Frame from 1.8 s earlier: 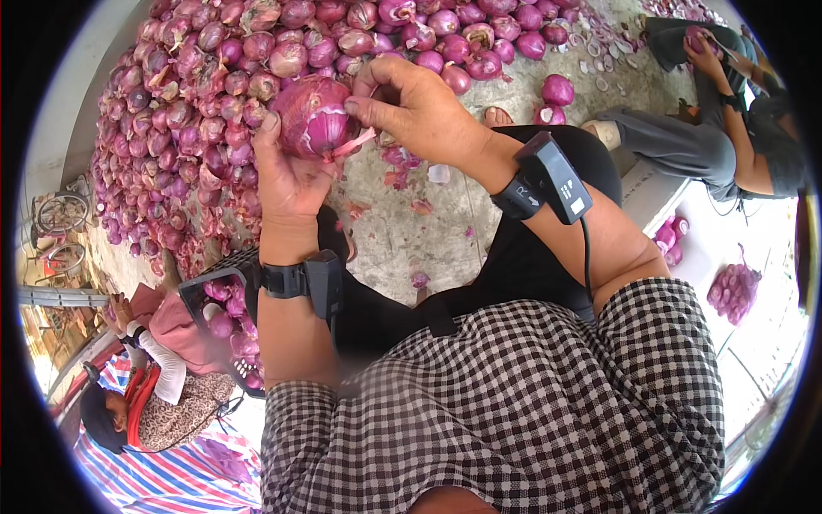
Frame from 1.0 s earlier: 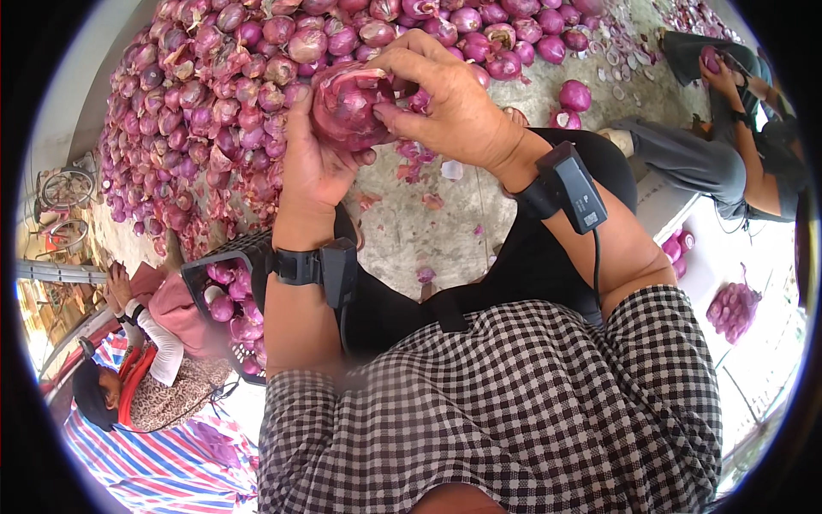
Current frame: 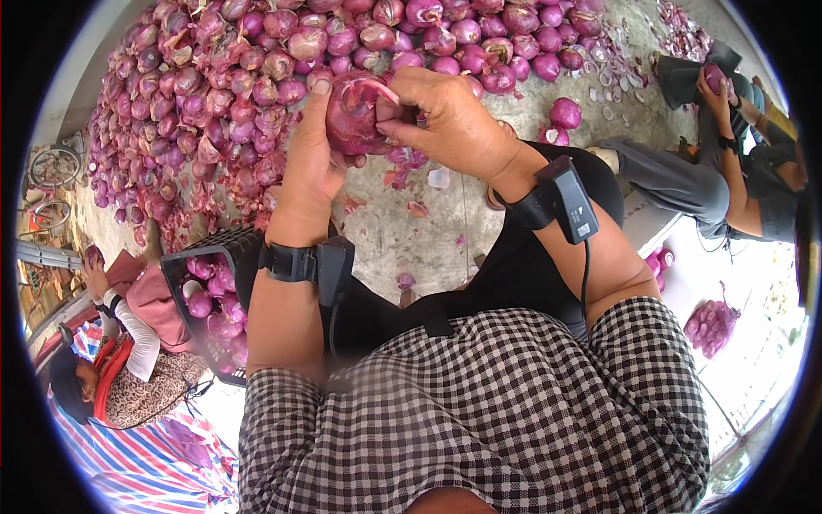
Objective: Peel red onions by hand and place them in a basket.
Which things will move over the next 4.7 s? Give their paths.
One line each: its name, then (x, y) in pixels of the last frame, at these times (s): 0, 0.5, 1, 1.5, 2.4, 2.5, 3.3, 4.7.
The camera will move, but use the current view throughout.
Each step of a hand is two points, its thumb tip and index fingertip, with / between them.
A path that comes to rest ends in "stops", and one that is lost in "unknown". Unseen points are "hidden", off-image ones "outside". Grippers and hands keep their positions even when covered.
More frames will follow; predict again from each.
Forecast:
large red onion: (362, 114) (366, 109) (348, 100) (355, 107) (363, 118) (364, 120) (349, 101) (348, 109)
left hand: (314, 84)/(352, 88) (320, 82)/(355, 82) (302, 78)/(349, 80) (305, 74)/(354, 72) (320, 79)/(362, 81) (322, 78)/(369, 84) (305, 81)/(335, 73) (297, 88)/(333, 79)
right hand: (387, 129)/(382, 109) (384, 120)/(379, 83) (389, 117)/(386, 102) (386, 111)/(385, 80) (398, 111)/(399, 98) (399, 115)/(399, 101) (385, 123)/(398, 95) (379, 120)/(386, 82)

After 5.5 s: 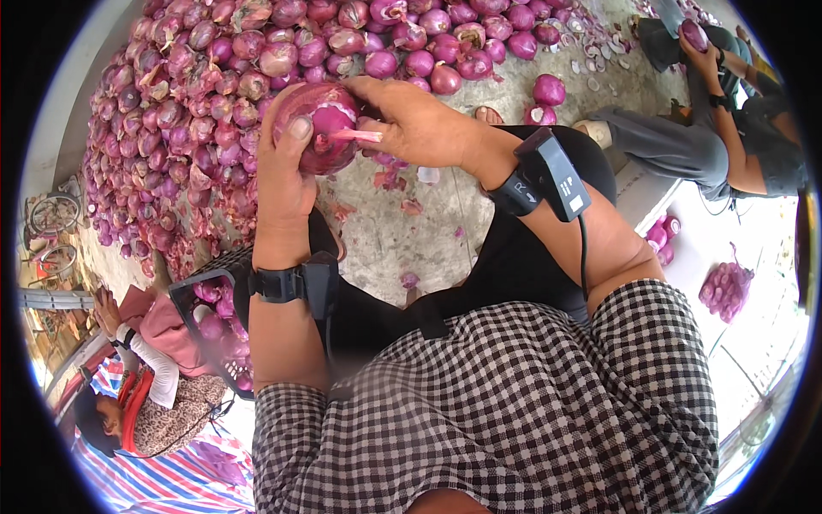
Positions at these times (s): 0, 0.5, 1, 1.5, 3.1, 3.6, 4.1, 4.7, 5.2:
left hand: (304, 118)/(301, 87) (296, 120)/(304, 91) (292, 116)/(301, 90) (321, 122)/(312, 92) (274, 123)/(301, 100) (262, 121)/(311, 99) (253, 113)/(291, 97) (296, 115)/(305, 95) (293, 117)/(300, 95)
right hand: (349, 133)/(349, 89) (353, 123)/(337, 84) (348, 133)/(339, 83) (363, 140)/(357, 96) (365, 122)/(326, 89) (369, 98)/(327, 86) (330, 144)/(335, 91) (349, 137)/(330, 87) (356, 127)/(329, 88)

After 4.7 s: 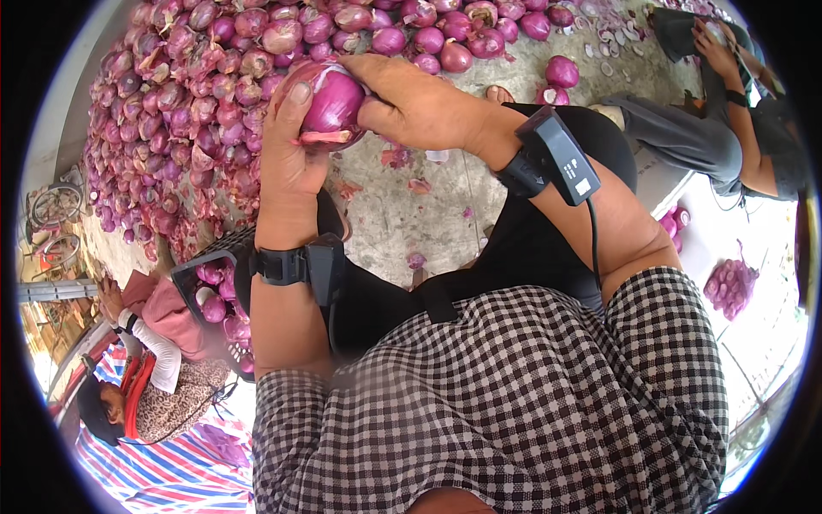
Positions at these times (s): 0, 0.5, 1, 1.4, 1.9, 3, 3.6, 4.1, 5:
large red onion: (324, 105) (324, 104) (326, 113) (317, 115) (310, 95) (325, 105) (304, 95) (315, 94) (316, 101)
left hand: (299, 88)/(309, 68) (296, 89)/(303, 68) (294, 96)/(313, 73) (261, 89)/(302, 71) (253, 87)/(290, 66) (334, 102)/(301, 70) (255, 90)/(295, 70) (307, 93)/(293, 68) (325, 85)/(309, 69)
right hand: (356, 110)/(336, 59) (364, 101)/(335, 61) (360, 102)/(338, 73) (369, 72)/(345, 71) (327, 105)/(338, 73) (365, 90)/(358, 75) (394, 41)/(374, 39) (346, 103)/(348, 55) (356, 110)/(349, 54)

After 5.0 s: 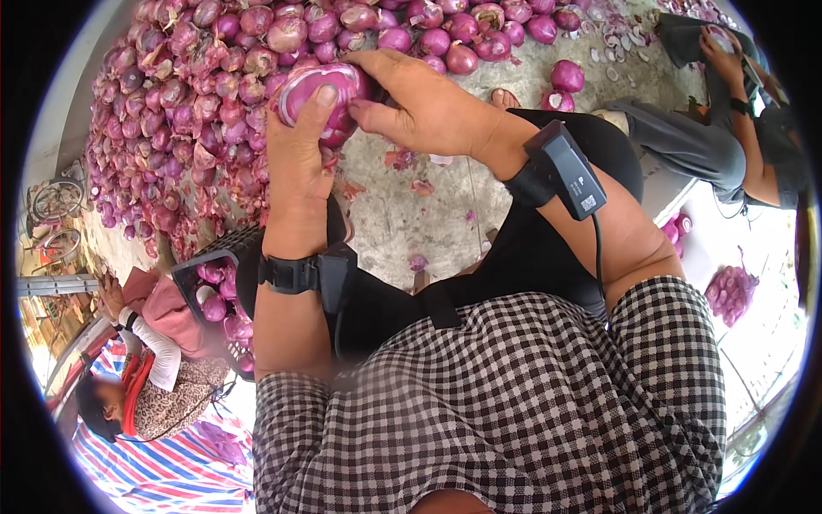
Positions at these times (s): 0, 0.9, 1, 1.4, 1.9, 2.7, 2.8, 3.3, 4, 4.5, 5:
left hand: (330, 87)/(314, 70) (346, 89)/(296, 74) (331, 91)/(298, 79) (268, 90)/(310, 75) (309, 90)/(299, 73) (284, 86)/(302, 72) (299, 86)/(303, 71) (332, 90)/(300, 65) (263, 82)/(316, 65) (295, 86)/(322, 68) (324, 91)/(305, 71)
right hand: (361, 113)/(355, 56) (364, 97)/(344, 55) (370, 89)/(346, 60) (383, 62)/(354, 55) (359, 83)/(358, 69) (359, 95)/(362, 80) (355, 99)/(366, 74) (354, 100)/(375, 62) (355, 88)/(361, 58) (357, 95)/(355, 59) (362, 99)/(349, 57)

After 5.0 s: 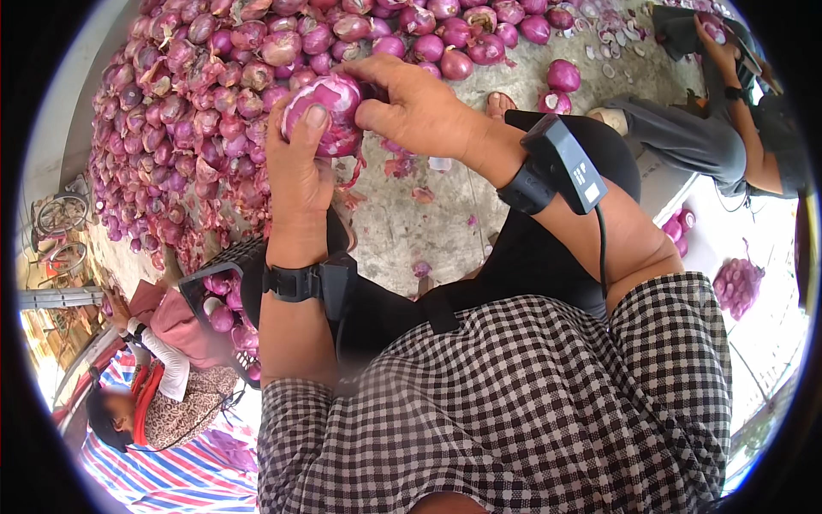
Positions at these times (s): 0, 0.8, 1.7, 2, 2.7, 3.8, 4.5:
large red onion: (325, 116) (310, 110) (319, 121) (327, 132) (335, 134) (325, 141) (302, 136)
left hand: (316, 108)/(298, 87) (276, 100)/(297, 85) (256, 102)/(310, 86) (273, 104)/(330, 96) (293, 104)/(338, 101) (266, 113)/(334, 90) (227, 143)/(304, 88)
right hand: (353, 114)/(339, 72) (344, 110)/(350, 87) (361, 92)/(346, 70) (365, 131)/(344, 85) (376, 130)/(344, 82) (373, 91)/(336, 82) (395, 35)/(386, 24)

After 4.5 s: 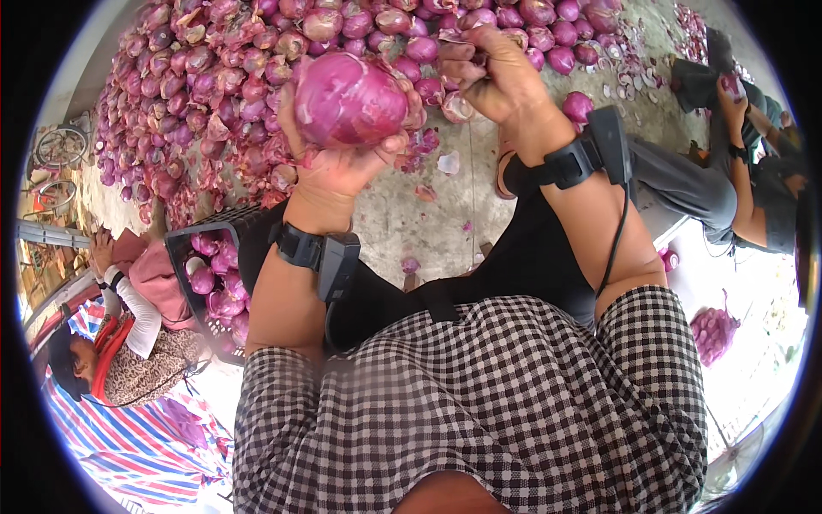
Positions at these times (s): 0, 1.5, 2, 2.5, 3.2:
large red onion: (349, 102) (361, 86) (360, 90) (348, 82) (349, 80)
left hand: (276, 88)/(361, 58) (358, 87)/(345, 66) (374, 92)/(349, 60) (347, 77)/(333, 60) (351, 81)/(326, 57)
right hand: (453, 35)/(447, 24) (392, 104)/(391, 46) (404, 105)/(391, 53) (392, 84)/(399, 60) (388, 79)/(391, 73)

